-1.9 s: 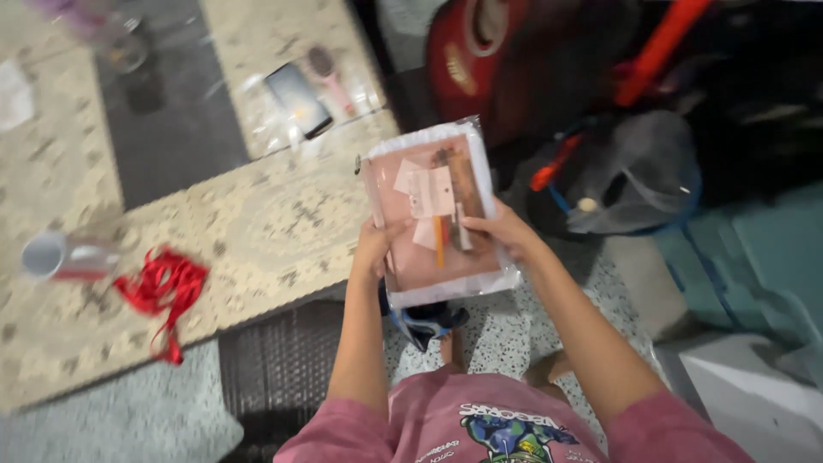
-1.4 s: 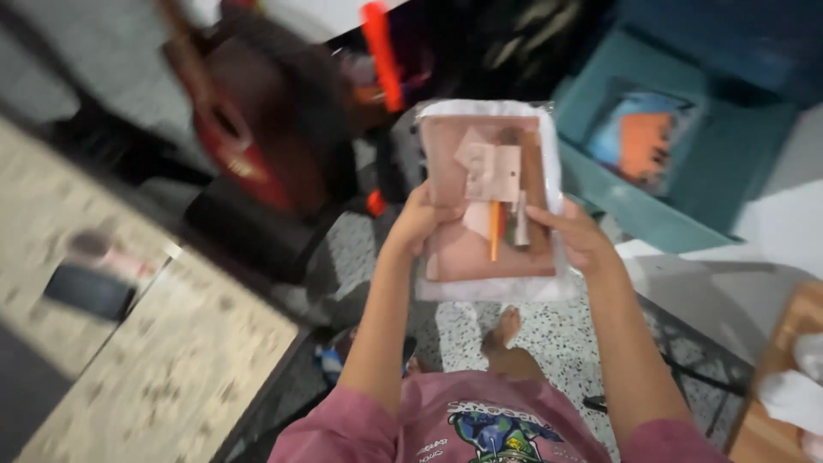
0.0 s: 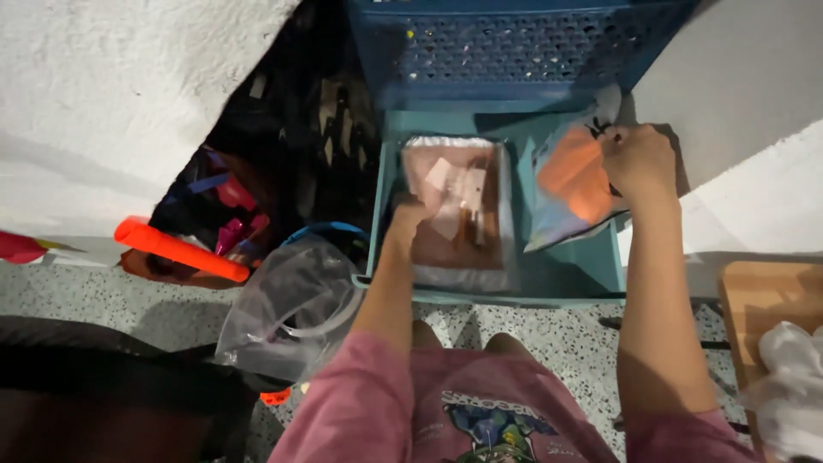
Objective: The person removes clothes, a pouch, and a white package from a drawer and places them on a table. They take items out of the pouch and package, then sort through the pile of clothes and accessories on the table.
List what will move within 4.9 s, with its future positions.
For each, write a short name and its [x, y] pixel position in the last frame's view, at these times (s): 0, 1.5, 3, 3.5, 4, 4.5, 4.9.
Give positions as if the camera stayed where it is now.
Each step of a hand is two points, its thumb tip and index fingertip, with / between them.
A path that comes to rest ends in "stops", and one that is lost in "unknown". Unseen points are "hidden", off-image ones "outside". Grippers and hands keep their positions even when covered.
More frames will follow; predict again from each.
pink zip pouch stacked with white package: [458, 213] [493, 179] stops
SHEIN plastic bag with orange and blue contents: [572, 177] [453, 135] [475, 142] stops
left hand: [441, 196]/[443, 189] [456, 181]/[454, 138] [645, 250]/[658, 202] [737, 312]/[765, 286] [714, 291]/[738, 272] [770, 237]/[789, 214] outside
right hand: [607, 134]/[612, 139] [473, 212]/[453, 152] [651, 263]/[679, 239] [755, 324]/[772, 313] [789, 303]/[792, 271] [799, 307]/[794, 294] outside

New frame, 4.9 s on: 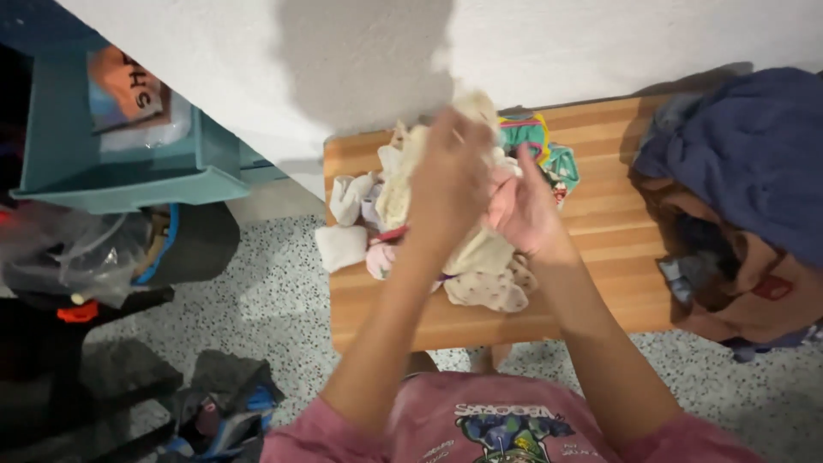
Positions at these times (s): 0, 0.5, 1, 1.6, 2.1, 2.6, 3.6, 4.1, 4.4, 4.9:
cream bib with brown stars: [478, 135] [539, 188] [564, 204] [546, 232] [564, 223] [564, 226] [587, 249] stops
cream bib with bear print: [482, 251] [482, 251] [482, 251] [482, 251] [482, 251] [482, 251] [482, 251] [455, 251] [490, 249] [475, 173]
white headband with red flowers: [459, 176] [459, 176] [459, 176] [459, 176] [459, 176] [459, 176] [459, 176] [459, 176] [487, 199] [539, 215]
left hand: [480, 159]/[485, 139] [542, 189]/[529, 168] [519, 210]/[510, 200] [500, 238]/[494, 235] [538, 256]/[550, 229] [550, 252]/[547, 211] [303, 179]/[229, 158] [451, 224]/[450, 213] [485, 239]/[472, 226] [483, 188]/[487, 155]
right hand: [520, 151]/[478, 178] [572, 164]/[541, 156] [573, 206]/[585, 172] [536, 271]/[553, 210] [550, 230]/[562, 211] [555, 258]/[576, 233] [403, 226]/[388, 205] [473, 237]/[472, 228] [501, 230]/[500, 188] [529, 204]/[526, 184]

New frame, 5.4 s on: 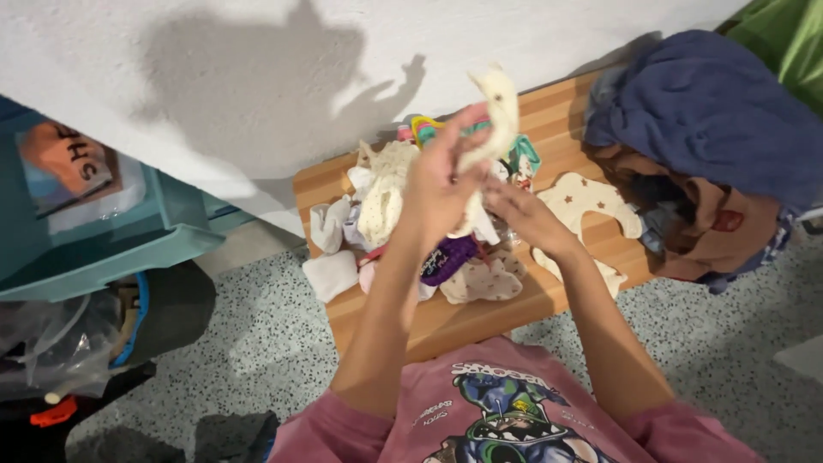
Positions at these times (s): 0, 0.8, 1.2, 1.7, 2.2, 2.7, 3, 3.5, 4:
cream bib with brown stars: [576, 216] [576, 216] [576, 216] [576, 216] [576, 216] [576, 216] [576, 216] [576, 216] [610, 265]
cream bib with bear print: [489, 141] [557, 219] [564, 241] [594, 273] [611, 257] [569, 213] [557, 210] [555, 213] [543, 210]
left hand: [484, 164]/[481, 107] [501, 202]/[506, 194] [529, 224]/[533, 210] [573, 244]/[583, 238] [584, 277]/[585, 270] [530, 221]/[524, 209] [524, 221]/[518, 211] [525, 229]/[517, 206] [572, 279]/[569, 257]
right hand: [490, 209]/[484, 189] [616, 159]/[549, 123] [622, 172]/[593, 163] [614, 222]/[587, 218] [638, 233]/[641, 232] [611, 210]/[630, 188] [577, 259]/[596, 242] [580, 285]/[579, 263] [594, 221]/[610, 222]

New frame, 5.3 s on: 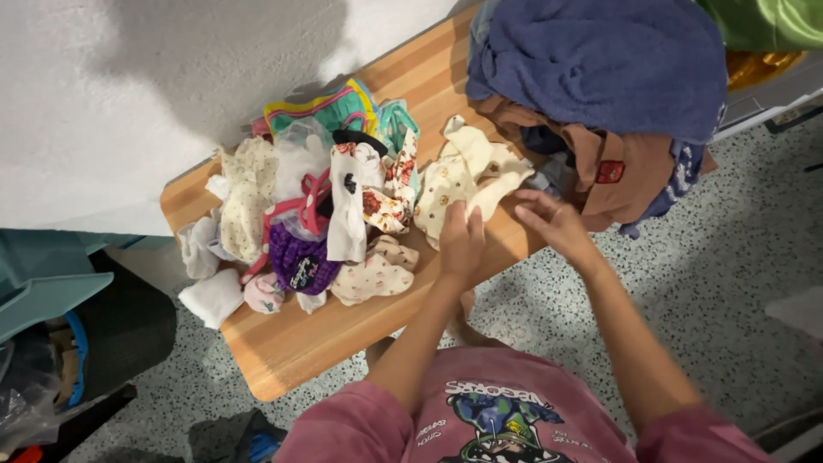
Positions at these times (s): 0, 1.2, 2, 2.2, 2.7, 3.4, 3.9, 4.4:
cream bib with brown stars: [478, 154] [467, 270] stops
cream bib with bear print: [460, 186] [477, 197] [448, 219] [458, 250] stops
white baby sock with black mark: [347, 202] [347, 202] [347, 202] [310, 204] [332, 243] [340, 229] [367, 226] [385, 241]
left hand: [479, 213]/[471, 205] [453, 203]/[454, 187] [410, 214]/[408, 193] [357, 212]/[341, 193] [353, 263]/[354, 241] [379, 207]/[363, 185] [388, 208]/[382, 208] [409, 228]/[402, 223]
right hand: [519, 211]/[514, 201] [527, 181]/[518, 183] [471, 166]/[469, 149] [390, 198]/[383, 183] [370, 264]/[355, 238] [387, 227]/[382, 206] [393, 212]/[396, 203] [420, 213]/[425, 190]

